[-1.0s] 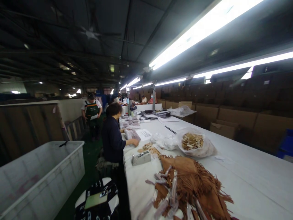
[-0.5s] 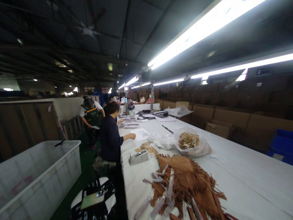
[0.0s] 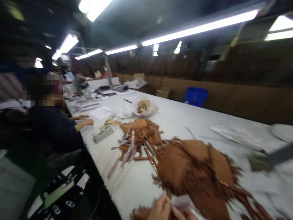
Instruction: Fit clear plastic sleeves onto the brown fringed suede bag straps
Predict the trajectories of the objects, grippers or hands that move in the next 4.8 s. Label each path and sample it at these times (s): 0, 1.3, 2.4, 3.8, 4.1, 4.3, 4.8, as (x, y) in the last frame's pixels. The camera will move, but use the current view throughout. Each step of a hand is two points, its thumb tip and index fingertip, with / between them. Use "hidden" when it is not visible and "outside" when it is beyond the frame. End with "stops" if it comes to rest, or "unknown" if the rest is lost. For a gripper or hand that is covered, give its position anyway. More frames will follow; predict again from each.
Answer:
brown fringed suede bag: (146, 215) outside outside hidden (143, 213) outside outside
clear plastic sleeve: (180, 202) (179, 206) (184, 210) hidden (177, 210) (177, 214) (173, 210)
left hand: (170, 202)/(174, 203) (174, 205)/(172, 205) (175, 211)/(177, 214) unknown
right hand: (158, 179)/(159, 183) (176, 207)/(175, 213) (180, 206)/(179, 206) unknown

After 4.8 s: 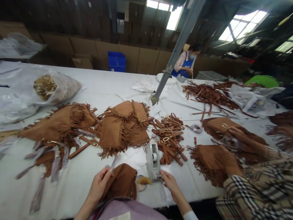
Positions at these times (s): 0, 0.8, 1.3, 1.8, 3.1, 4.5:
brown fringed suede bag: (121, 182) (122, 183) (121, 184) (115, 186) (108, 190) (112, 181)
clear plastic sleeve: (115, 162) (116, 164) (115, 165) (119, 164) (124, 167) (116, 162)
piece of clear tape: hidden (159, 178) (157, 180) (151, 183) (118, 172) hidden
left hand: (112, 170)/(112, 176) (112, 172)/(113, 177) (113, 172)/(113, 178) (115, 171)/(115, 176) (115, 174)/(119, 177) (113, 169)/(113, 174)
right hand: (161, 171)/(159, 174) (161, 174)/(160, 177) (158, 180)/(158, 186) (150, 186)/(151, 191) (118, 170)/(122, 175) unknown

